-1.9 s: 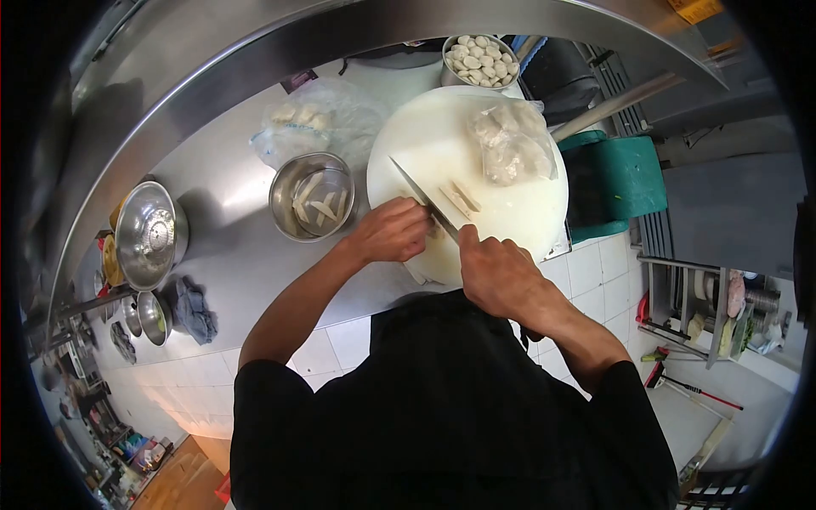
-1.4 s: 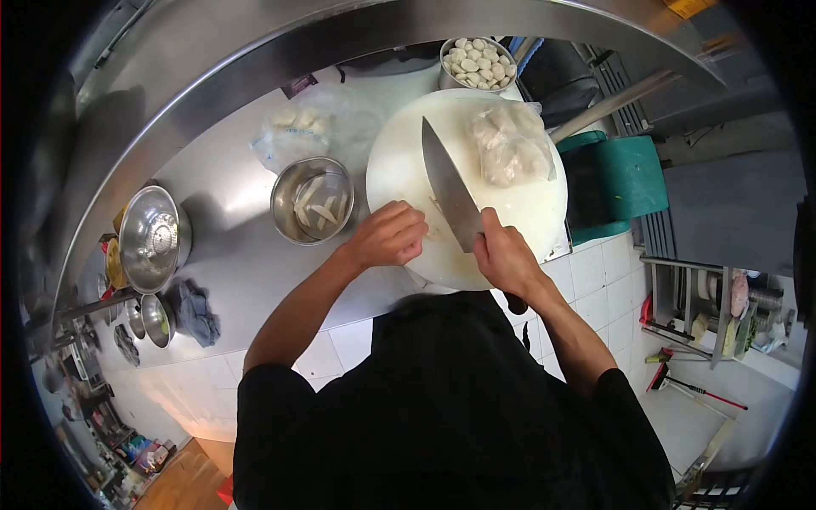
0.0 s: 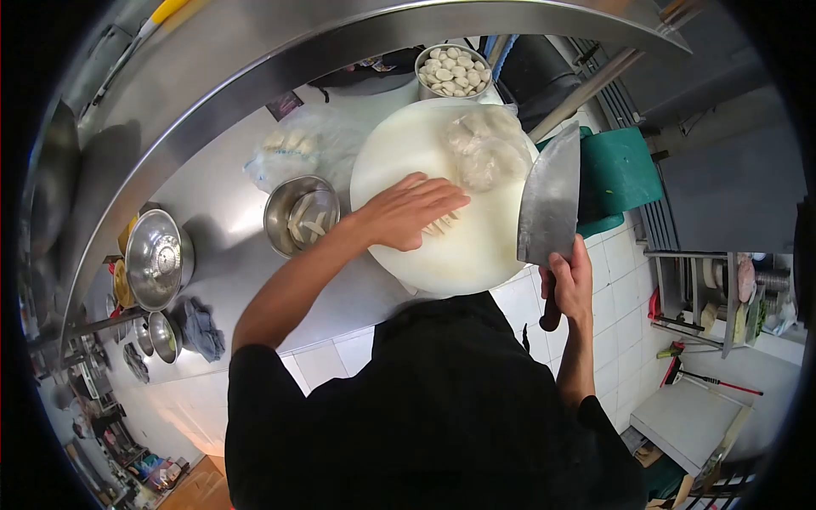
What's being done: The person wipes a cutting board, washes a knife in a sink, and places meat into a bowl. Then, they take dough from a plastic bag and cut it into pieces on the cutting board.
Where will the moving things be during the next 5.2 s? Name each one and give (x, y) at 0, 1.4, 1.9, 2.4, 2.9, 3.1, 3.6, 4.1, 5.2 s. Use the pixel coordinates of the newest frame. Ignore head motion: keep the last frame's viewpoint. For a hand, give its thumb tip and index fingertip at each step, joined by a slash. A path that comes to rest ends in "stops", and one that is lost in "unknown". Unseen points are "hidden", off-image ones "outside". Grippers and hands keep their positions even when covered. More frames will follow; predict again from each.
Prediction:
large kitchen knife: (549, 214) (553, 228) (558, 247) (562, 226) (537, 230) (493, 222) (440, 226) (436, 228) (438, 216)
bunch of pale dough strips: (441, 221) (311, 219) stops
pale dough round: hidden (478, 171) (478, 171) (478, 166) (410, 202) (383, 205) (398, 202) (407, 200) (418, 188)
left hand: (417, 224)/(461, 202) (323, 174)/(326, 162) (468, 135)/(469, 103) (484, 181)/(490, 151) (417, 213)/(415, 186) (358, 180)/(380, 186) (365, 175)/(386, 184) (381, 166)/(408, 182) (387, 187)/(416, 159)
right hand: (555, 255)/(552, 243) (551, 278)/(554, 248) (556, 297)/(559, 273) (568, 271)/(565, 264) (551, 280)/(550, 271) (518, 273)/(522, 262) (476, 282)/(475, 260) (465, 286)/(469, 271) (463, 273)/(469, 262)

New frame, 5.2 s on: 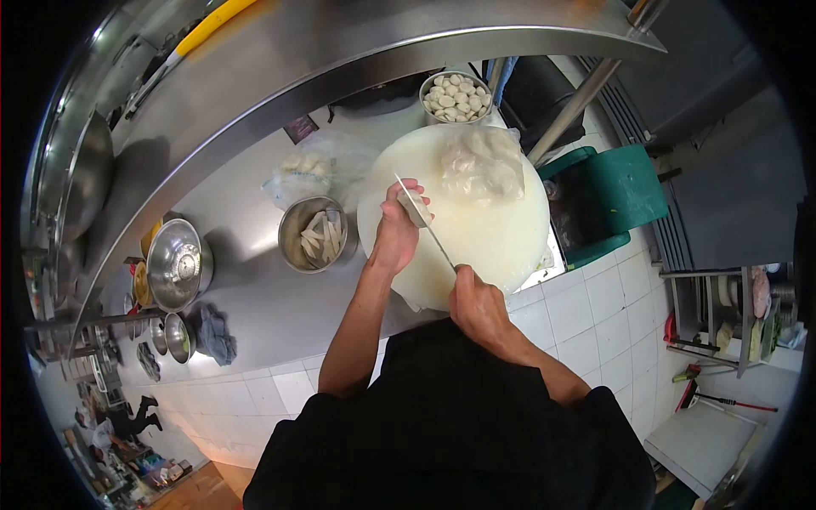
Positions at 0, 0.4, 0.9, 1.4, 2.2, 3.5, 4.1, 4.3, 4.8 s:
large kitchen knife: (433, 235) (445, 236) (450, 244) (442, 226) (470, 225) (429, 234) (443, 219) (424, 233) (415, 235)
pale dough round: (414, 208) (422, 213) (443, 240) (441, 233) (414, 240) (423, 248) stops
left hand: (380, 206)/(414, 182) (414, 218)/(420, 191) (436, 253)/(443, 244) (431, 237)/(435, 227) (411, 243)/(408, 228) (408, 259)/(418, 244) (403, 259)/(411, 248) stops
right hand: (457, 289)/(462, 278) (473, 298)/(478, 287) (491, 303)/(495, 296) (482, 282)/(485, 272) (496, 261)/(502, 252) (472, 282)/(475, 269) (473, 259)/(475, 247) (464, 280)/(463, 265) (456, 282)/(458, 269)

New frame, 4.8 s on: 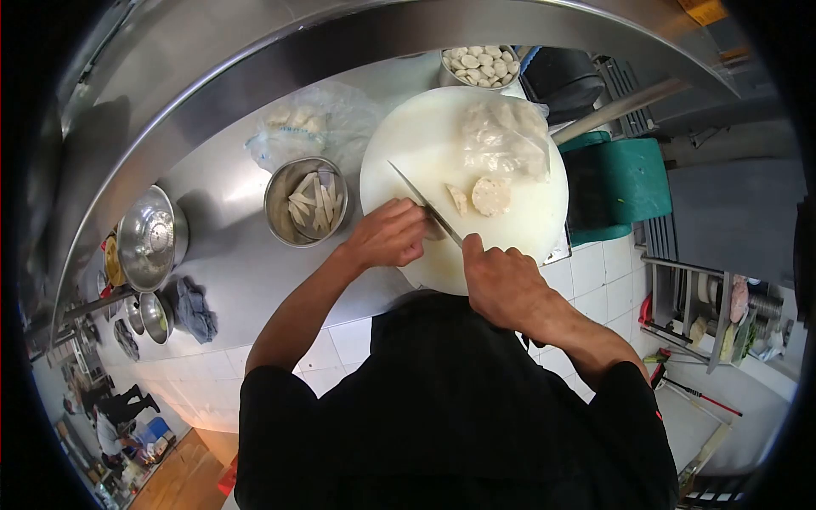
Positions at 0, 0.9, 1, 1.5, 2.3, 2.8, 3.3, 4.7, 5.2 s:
large kitchen knife: (437, 217) (456, 200) (433, 220) (426, 215) (555, 221) (544, 213) (569, 218) (468, 217) (461, 227)
pale dough round: (432, 227) (430, 226) (429, 229) (428, 231) (457, 219) (423, 232) (327, 195) hidden hidden
pale dough half-round slice: (491, 195) (491, 195) (491, 195) (491, 195) (491, 195) (491, 195) (491, 195) (451, 240) (446, 237)
left hand: (412, 239)/(420, 232) (411, 239)/(416, 235) (409, 242)/(414, 241) (413, 237)/(414, 236) (427, 229)/(468, 197) (424, 258)/(444, 237) (337, 207)/(324, 187) (431, 250)/(448, 235) (430, 248)/(443, 230)
right hand: (481, 275)/(484, 261) (488, 254)/(493, 236) (481, 273)/(482, 258) (464, 264)/(468, 250) (559, 267)/(556, 256) (550, 258)/(548, 251) (569, 261)/(566, 250) (502, 271)/(504, 254) (498, 289)/(501, 274)

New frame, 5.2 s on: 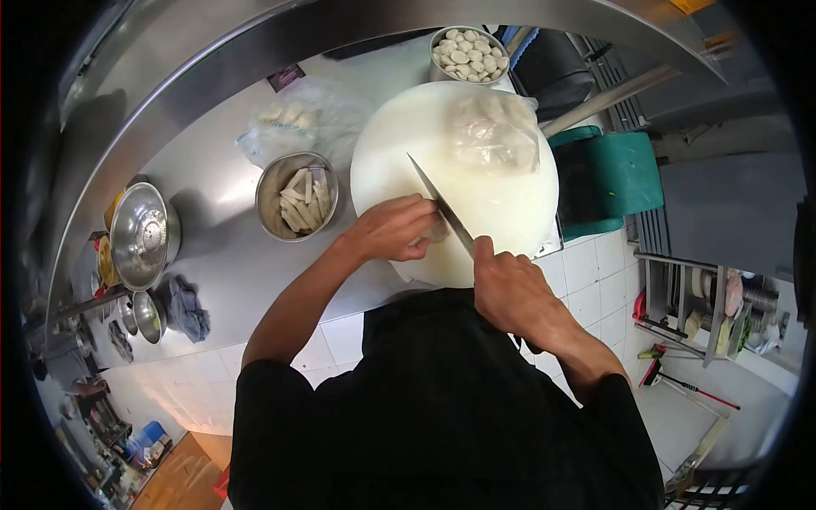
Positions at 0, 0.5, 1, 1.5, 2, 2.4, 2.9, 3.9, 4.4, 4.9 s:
large kitchen knife: (450, 217) (452, 199) (431, 207) (438, 208) (428, 206) (554, 205) (575, 220) (555, 204) (595, 235) (599, 225)
clear plastic bag of dough rounds: (495, 130) (495, 130) (495, 130) (495, 130) (495, 130) (495, 130) (495, 130) (495, 130) (520, 130) (510, 118)
pale dough half-round slice: (436, 227) (435, 226) (428, 226) (429, 229) (426, 230) (449, 217) (426, 203) (316, 201) hidden hidden
left hand: (421, 240)/(433, 221) (412, 238)/(422, 227) (411, 231)/(424, 225) (411, 236)/(417, 232) (408, 234)/(418, 229) (417, 225)/(440, 212) (424, 210)/(440, 192) (304, 183)/(304, 176) (495, 153)/(513, 130) (513, 160)/(512, 131)
right hand: (489, 278)/(491, 263) (484, 251)/(488, 237) (470, 268)/(472, 256) (471, 264)/(477, 249) (455, 254)/(459, 243) (553, 250)/(550, 239) (569, 262)/(567, 247) (554, 250)/(552, 231) (574, 278)/(581, 257) (579, 269)/(586, 250)

